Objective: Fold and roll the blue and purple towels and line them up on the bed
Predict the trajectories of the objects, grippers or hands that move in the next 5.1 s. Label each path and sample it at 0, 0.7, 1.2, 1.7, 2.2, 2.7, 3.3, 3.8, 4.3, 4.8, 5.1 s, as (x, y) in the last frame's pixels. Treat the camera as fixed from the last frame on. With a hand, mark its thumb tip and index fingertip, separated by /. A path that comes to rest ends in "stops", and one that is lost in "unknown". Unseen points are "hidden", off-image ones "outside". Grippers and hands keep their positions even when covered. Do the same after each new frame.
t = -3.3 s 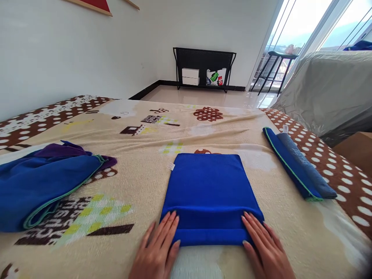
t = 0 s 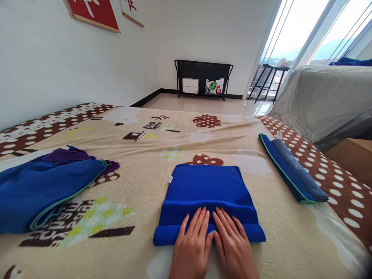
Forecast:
royal blue towel with white tag: (208, 206) (208, 207) (209, 220) (207, 209) (207, 210) (208, 211) (208, 210) (208, 209) stops
left hand: (206, 235)/(210, 214) (160, 250)/(173, 235) (154, 252)/(168, 244) (188, 234)/(191, 214) (202, 240)/(206, 219) (168, 192)/(170, 187) (177, 176)/(178, 176) (176, 175)/(178, 176) (174, 170)/(176, 170) stops
right hand: (219, 235)/(215, 214) (263, 246)/(254, 231) (265, 253)/(259, 244) (233, 234)/(230, 214) (223, 238)/(223, 217) (247, 190)/(246, 187) (237, 177)/(238, 178) (239, 172)/(239, 174) (240, 170)/(241, 171) (240, 171)/(240, 171) (238, 171)/(237, 170)

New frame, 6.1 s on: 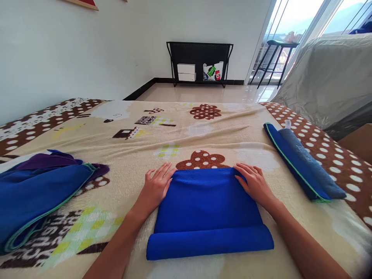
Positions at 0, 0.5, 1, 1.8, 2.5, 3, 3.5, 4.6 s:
royal blue towel with white tag: (208, 214) (210, 220) (206, 214) (204, 229) (205, 226) (205, 221) (205, 226) (205, 213)
left hand: (170, 178)/(178, 170) (170, 225)/(179, 215) (165, 257)/(181, 239) (201, 262)/(206, 238) (198, 252)/(197, 228) (198, 232)/(201, 211) (163, 253)/(170, 241) (163, 224)/(175, 220)
right hand: (237, 176)/(233, 168) (252, 213)/(243, 202) (260, 241)/(244, 231) (231, 260)/(213, 239) (224, 250)/(220, 227) (211, 233)/(208, 211) (264, 250)/(253, 235) (250, 221)/(241, 218)

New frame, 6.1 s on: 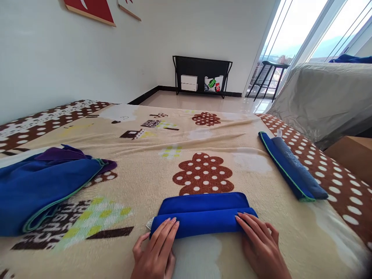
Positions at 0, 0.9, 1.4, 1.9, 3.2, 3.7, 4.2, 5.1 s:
royal blue towel with white tag: (205, 216) (202, 227) (204, 224) (203, 218) outside (321, 203) (336, 182) (290, 161)
left hand: (168, 245)/(183, 224) (168, 235)/(183, 212) (200, 239)/(209, 217) (168, 224)/(179, 209) (213, 254)/(211, 234) (215, 255)/(215, 235) (215, 253)/(215, 236) (218, 253)/(215, 235)
right hand: (249, 236)/(237, 220) (246, 228)/(242, 211) (230, 239)/(216, 214) (240, 225)/(234, 207) (265, 265)/(249, 223) unknown

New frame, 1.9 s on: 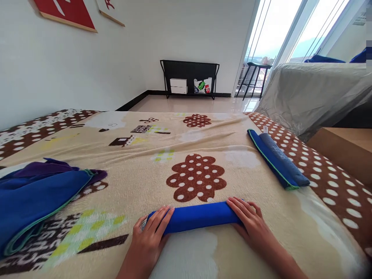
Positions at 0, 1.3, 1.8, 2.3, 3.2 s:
royal blue towel with white tag: (199, 216) (227, 256) (293, 187) (311, 168) (277, 154)
left hand: (165, 226)/(174, 210) (209, 249)/(207, 230) (211, 249)/(210, 231) (211, 248)/(211, 232) (214, 247)/(211, 231)
right hand: (234, 219)/(227, 202) (234, 238)/(216, 204) unknown

